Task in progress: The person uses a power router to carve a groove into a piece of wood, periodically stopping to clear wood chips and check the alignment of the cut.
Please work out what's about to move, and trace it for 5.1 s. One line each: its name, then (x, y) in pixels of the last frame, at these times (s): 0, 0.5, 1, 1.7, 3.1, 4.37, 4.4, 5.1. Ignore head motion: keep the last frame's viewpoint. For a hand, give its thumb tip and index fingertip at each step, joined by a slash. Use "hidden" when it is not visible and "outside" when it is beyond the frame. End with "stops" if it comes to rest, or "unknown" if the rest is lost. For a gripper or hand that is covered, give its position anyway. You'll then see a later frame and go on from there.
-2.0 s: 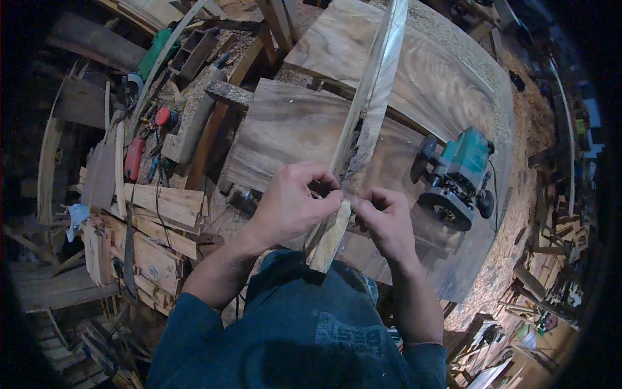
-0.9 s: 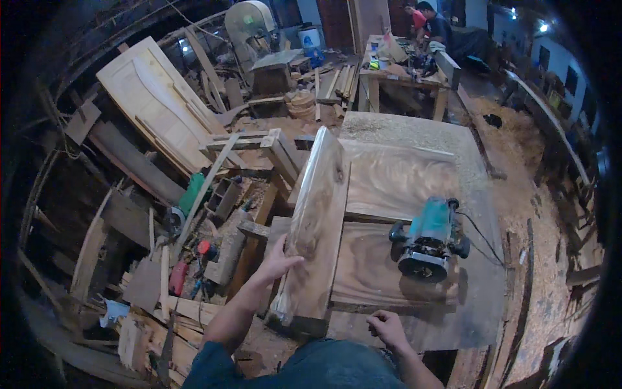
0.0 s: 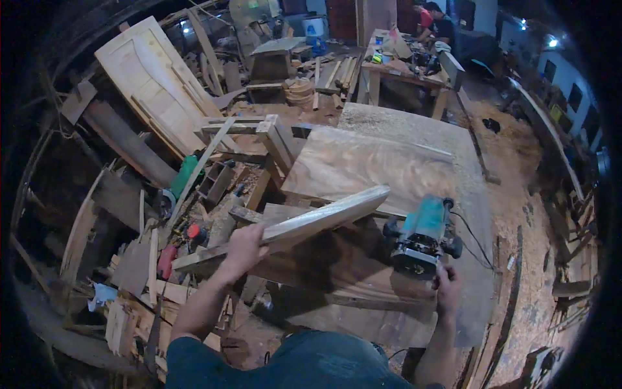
knotted wooden plank: (287, 238) (297, 231) (300, 265) (289, 264) (353, 244) (361, 266) stops
teal power router: (423, 235) (417, 235) (435, 256) (437, 268) (437, 275) (408, 219) (408, 220) (406, 225)
left hand: (271, 249)/(266, 225) (307, 228)/(294, 211) (313, 260)/(308, 241) (255, 209)/(243, 211) (371, 180)/(367, 180) (376, 215)/(372, 216) (374, 215)/(371, 216) (370, 217)/(369, 218)
right hand: (438, 268)/(437, 272) (454, 235)/(456, 239) (459, 268)/(457, 273) (461, 281)/(457, 285) (459, 292)/(457, 292) (444, 224)/(447, 220) (444, 221)/(446, 217) (450, 215)/(444, 212)

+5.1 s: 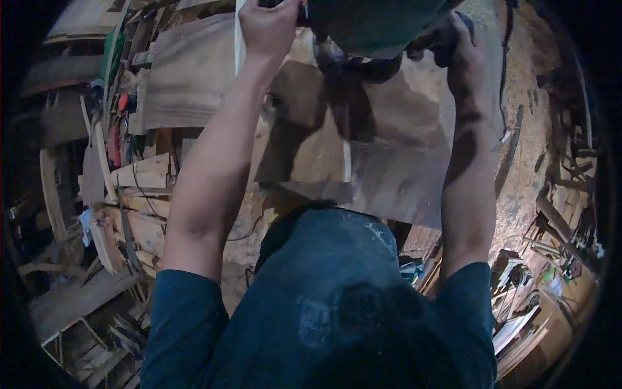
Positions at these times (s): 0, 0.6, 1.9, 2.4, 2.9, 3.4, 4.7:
teal power router: (374, 21) (372, 26) (367, 33) (375, 40) (368, 42) (365, 17) (361, 18)
left hand: outside outside outside outside/(280, 3) outside/(277, 5) outside/(275, 7) outside/(283, 3)
right hand: (458, 18)/(446, 14) outside (454, 1)/(439, 0) (452, 6)/(441, 5) (470, 17)/(448, 14) (483, 26)/(457, 21) outside

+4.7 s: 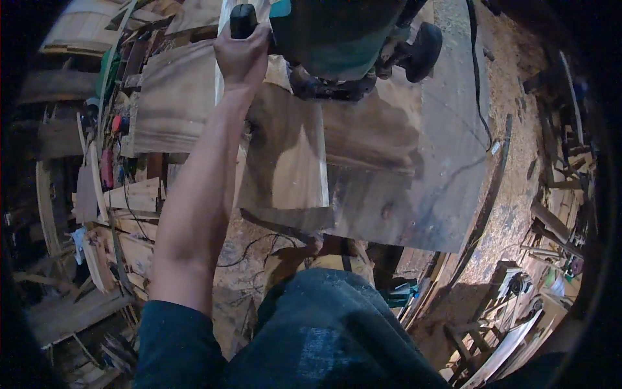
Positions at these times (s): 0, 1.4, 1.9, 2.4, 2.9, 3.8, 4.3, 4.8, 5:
teal power router: (335, 39) (345, 28) (353, 25) (346, 29) (342, 34) (341, 35) (343, 35) (343, 36) (352, 36)
right hand: outside outside outside outside/(491, 0) outside outside outside outside outside

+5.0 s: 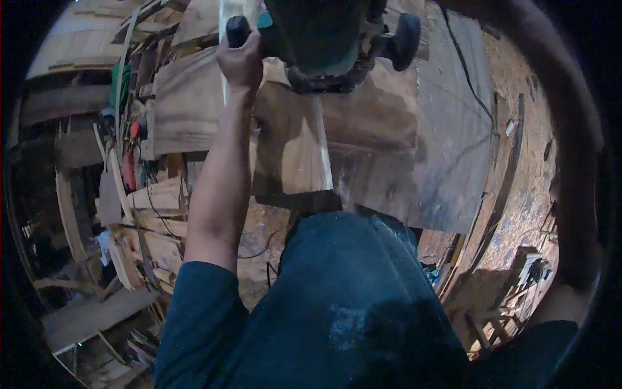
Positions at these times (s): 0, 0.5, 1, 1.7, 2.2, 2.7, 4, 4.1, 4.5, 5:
teal power router: (324, 35) (322, 46) (312, 68) (324, 79) (327, 76) (319, 62) (315, 51) (324, 50) (322, 59) (328, 63)
left hand: (252, 33)/(251, 38) (245, 37)/(244, 29) (219, 44)/(226, 37) (236, 33)/(236, 20) (225, 41)/(232, 35) (220, 57)/(223, 46) (239, 42)/(245, 46) (240, 38)/(246, 37) (248, 49)/(252, 50) (309, 88)/(289, 71)
right hand: outside (407, 37)/(409, 31) (393, 3)/(383, 2) (391, 21)/(382, 18) (400, 23)/(387, 21) (391, 27)/(373, 28) (401, 33)/(392, 25) (415, 33)/(404, 21) (391, 23)/(380, 21) (396, 20)/(393, 22)

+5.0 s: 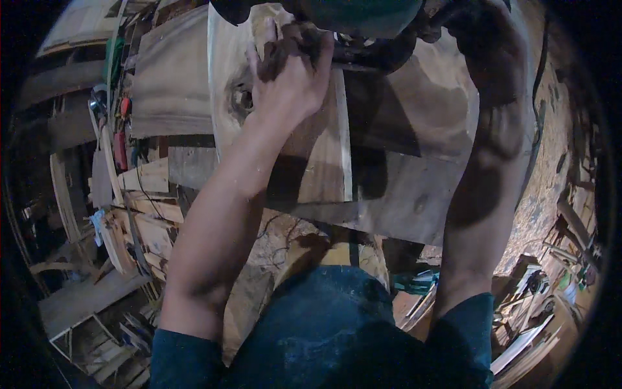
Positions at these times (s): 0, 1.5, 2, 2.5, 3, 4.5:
teal power router: (364, 19) (349, 12) outside outside outside outside
left hand: (329, 54)/(301, 30) (299, 22)/(283, 6) (302, 29)/(284, 14) (281, 54)/(272, 33) outside outside
right hand: outside (460, 10)/outside (459, 19)/(467, 3) (446, 31)/(455, 8) (468, 8)/outside (498, 14)/(441, 5)

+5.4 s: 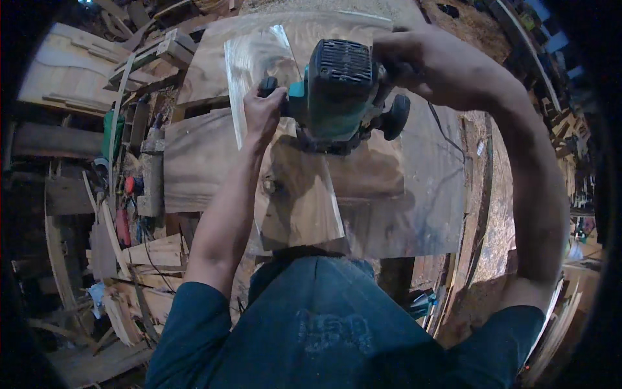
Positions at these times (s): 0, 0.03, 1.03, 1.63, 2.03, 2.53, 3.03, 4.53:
teal power router: (338, 99) (338, 98) (333, 97) (344, 81) (326, 100) (333, 102) (325, 100) (325, 96)
left hand: (282, 88)/(279, 91) (282, 87)/(280, 91) (278, 90)/(275, 88) (283, 72)/(282, 79) (269, 89)/(264, 98) (273, 85)/(268, 96) (268, 90)/(266, 96) (268, 92)/(265, 96)
right hand: (384, 77)/(385, 52) (385, 84)/(384, 57) (430, 112)/(434, 100) (398, 87)/(404, 83) (382, 94)/(382, 93) (384, 85)/(382, 85) (385, 80)/(375, 80) (400, 75)/(377, 78)

